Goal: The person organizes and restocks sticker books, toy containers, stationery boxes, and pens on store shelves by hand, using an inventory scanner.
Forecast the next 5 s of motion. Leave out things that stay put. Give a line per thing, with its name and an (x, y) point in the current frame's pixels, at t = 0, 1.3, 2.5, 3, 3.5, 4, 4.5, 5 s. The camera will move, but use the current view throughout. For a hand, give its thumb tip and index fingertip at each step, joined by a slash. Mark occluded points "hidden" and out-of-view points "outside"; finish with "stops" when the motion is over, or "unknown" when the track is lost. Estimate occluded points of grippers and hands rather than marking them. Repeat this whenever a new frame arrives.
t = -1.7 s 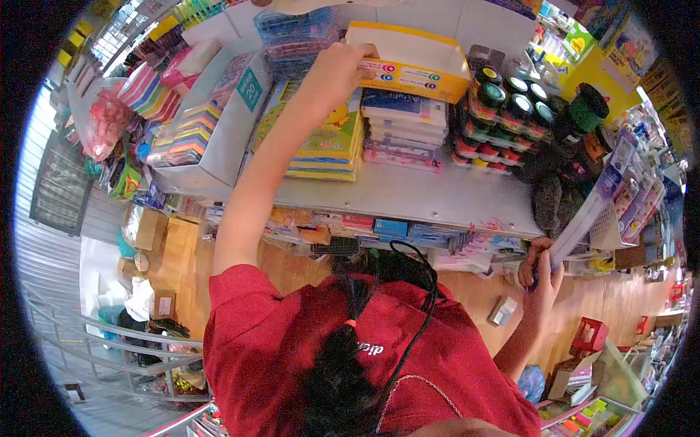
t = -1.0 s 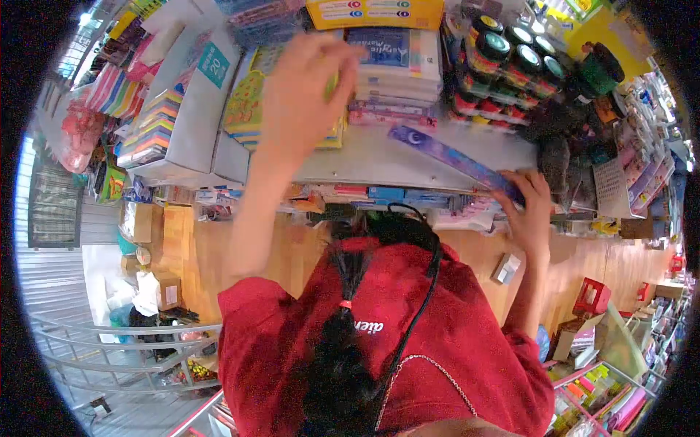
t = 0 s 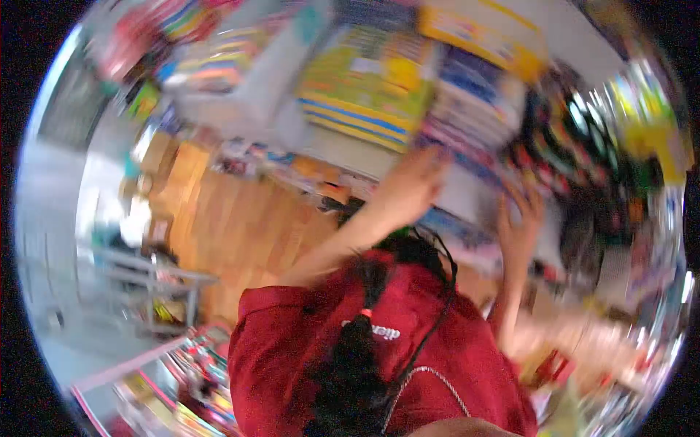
purple packaged ruler: (472, 162) (376, 147) hidden hidden hidden hidden hidden hidden
purple packaged ruler: hidden (136, 138) (484, 173) (475, 165) (471, 162) (469, 170) stops
purple packaged ruler: hidden (145, 115) hidden hidden hidden hidden (164, 108) (155, 135)
left hand: (437, 188)/(445, 159) (149, 169)/(143, 172) (413, 196)/(420, 173) (422, 194)/(432, 172) (440, 189)/(447, 158) (309, 188)/(311, 180) (181, 109)/(164, 119) (164, 176)/(168, 172)
right hand: (506, 194)/(511, 181) (332, 144)/(334, 144) (485, 182)/(494, 164) (473, 172)/(483, 157) (480, 161)/(490, 155) (464, 173)/(471, 151) (455, 173)/(468, 152) (429, 190)/(435, 168)

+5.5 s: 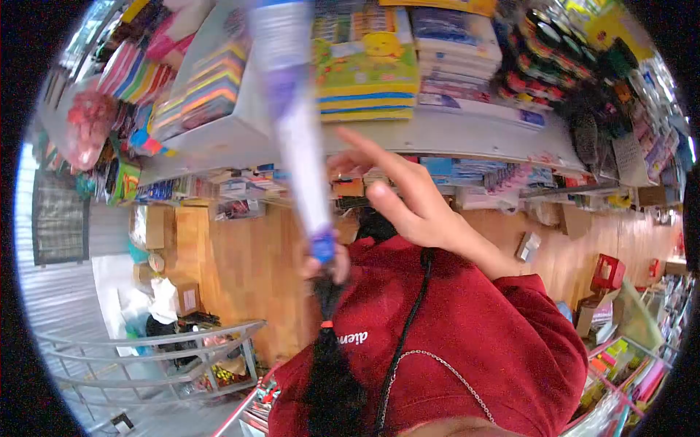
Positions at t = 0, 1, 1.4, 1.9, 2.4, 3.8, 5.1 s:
purple packaged ruler: (300, 137) (478, 106) stops
bundle of packaged rulers: (146, 199) (146, 199) (146, 199) (146, 199) (146, 199) (146, 199) (140, 170)
left hand: (300, 266)/(335, 237) (460, 157)/(469, 143) (462, 132)/(463, 101) (459, 129)/(462, 100) (427, 183)/(436, 162) (108, 204)/(93, 189) (110, 193)/(109, 173)
right hand: (365, 189)/(345, 136) (482, 114)/(479, 96) (479, 112)/(478, 94) (477, 115)/(476, 94) (484, 122)/(484, 103) (121, 224)/(120, 223) (108, 199)/(110, 193)

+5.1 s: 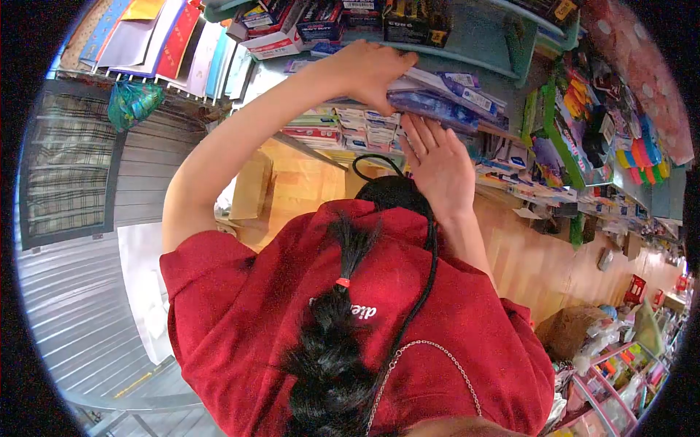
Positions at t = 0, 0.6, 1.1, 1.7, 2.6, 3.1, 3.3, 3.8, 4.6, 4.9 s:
bundle of packaged rulers: (410, 90) (409, 89) (400, 149) (502, 226) (583, 288) (611, 270) (620, 260) (626, 250) (635, 221) (649, 179)
left hand: (384, 108)/(412, 58) (386, 112)/(418, 67) (374, 165)/(408, 119) (533, 284)/(565, 246) (628, 311)/(636, 301) (652, 289)/(656, 277) (659, 285)/(663, 267) (669, 270)/(669, 261) unknown
right hand: (447, 130)/(420, 110) (448, 120)/(420, 114) (426, 171)/(423, 127) (548, 269)/(549, 244) (634, 315)/(629, 301) (655, 287)/(651, 277) (661, 278)/(656, 268) (670, 267)/(663, 256) unknown

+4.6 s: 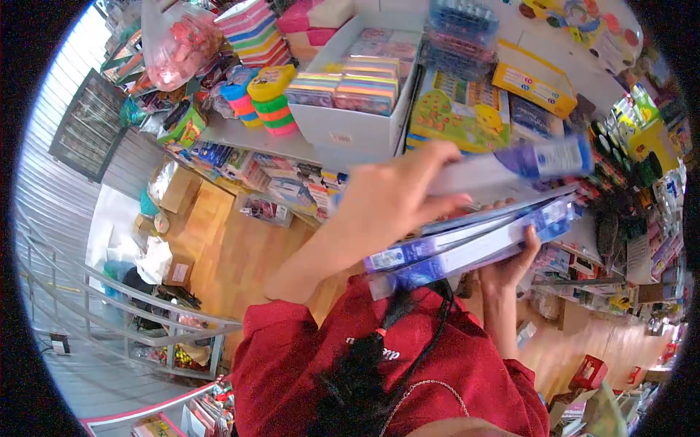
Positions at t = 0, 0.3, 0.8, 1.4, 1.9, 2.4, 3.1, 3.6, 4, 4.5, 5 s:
bundle of packaged rulers: (472, 243) (467, 162) (317, 67) (308, 20) (319, 27) (337, 33) (332, 41) (331, 41) (326, 42) (340, 42) (340, 42)
purple packaged ruler: (481, 173) (266, 75) (195, 139) (223, 74) (239, 71) (265, 74) (266, 85) (258, 92) (239, 96) (213, 149) (554, 251)
left hand: (462, 200)/(447, 151) (262, 140)/(254, 116) (194, 158)/(222, 116) (209, 42)/(229, 39) (236, 36)/(245, 37) (265, 35)/(269, 40) (280, 52)/(271, 57) (249, 63)/(260, 69) (202, 90)/(236, 75) (189, 159)/(231, 123) (537, 255)/(543, 243)
right hand: (534, 229)/(505, 202) (556, 103)/(520, 90) outside outside outside/(338, 7) outside/(360, 2) (353, 42)/(375, 21) (323, 43)/(346, 29) (303, 39)/(322, 26) (423, 171)/(424, 126) (574, 257)/(582, 237)

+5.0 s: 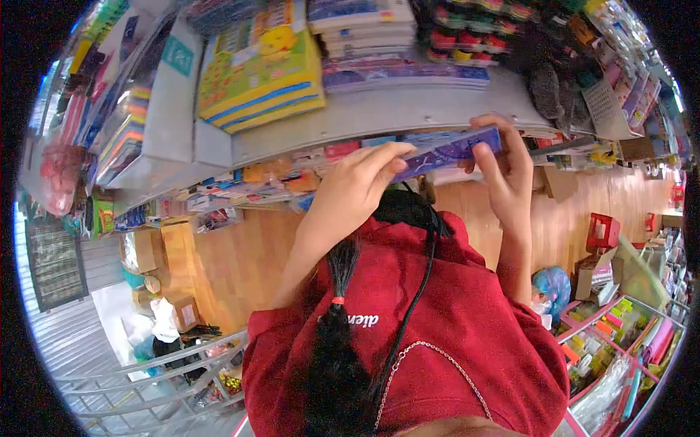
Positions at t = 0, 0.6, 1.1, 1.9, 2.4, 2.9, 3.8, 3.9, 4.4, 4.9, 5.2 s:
purple packaged ruler: (429, 154) (445, 74) (411, 72) (393, 67) (388, 67) (388, 67) (388, 67) (388, 67) hidden hidden hidden
blue and pink packaged ruler: hidden hidden hidden hidden (104, 96) (86, 99) (354, 107) (415, 89) (414, 70) (404, 67) (402, 65)
left hand: (403, 171)/(408, 149) (476, 104)/(444, 83) (369, 105)/(354, 87) (359, 119)/(356, 96) (80, 135)/(75, 131) (58, 134)/(55, 130) (194, 167)/(200, 155) (282, 132)/(287, 123) (372, 77)/(361, 55) (386, 100)/(380, 68) (382, 101)/(375, 71)
right hand: (473, 148)/(481, 111) (478, 121)/(482, 62) (424, 82)/(418, 62) (416, 80)/(407, 55) (401, 85)/(391, 77) (394, 97)/(384, 90) (474, 110)/(482, 90) (467, 128)/(480, 84) (470, 88)/(467, 63) (437, 73)/(435, 54) (433, 72)/(430, 53)

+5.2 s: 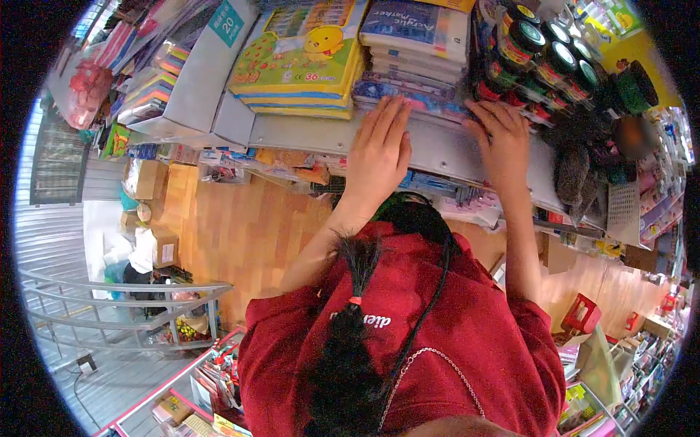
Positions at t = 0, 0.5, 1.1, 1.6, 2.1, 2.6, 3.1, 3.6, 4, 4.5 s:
purple packaged ruler: hidden hidden (134, 86) (98, 108) (109, 147) (529, 165) (435, 148) (428, 133) (433, 133) (402, 132)
left hand: (405, 136)/(408, 105) (394, 151)/(404, 121) (110, 121)/(100, 109) (81, 150)/(71, 140) (98, 229)/(86, 234) (436, 259)/(461, 253) (408, 173)/(403, 137) (407, 160)/(399, 124) (345, 161)/(344, 123) (119, 68)/(113, 62)
right hand: (466, 123)/(471, 102) (462, 131)/(471, 98) (385, 109)/(381, 99) (379, 113)/(375, 106) (468, 159)/(463, 135) (518, 181)/(520, 142) (445, 166)/(444, 143) (447, 150)/(454, 142) (447, 149)/(456, 139) (424, 150)/(423, 131)

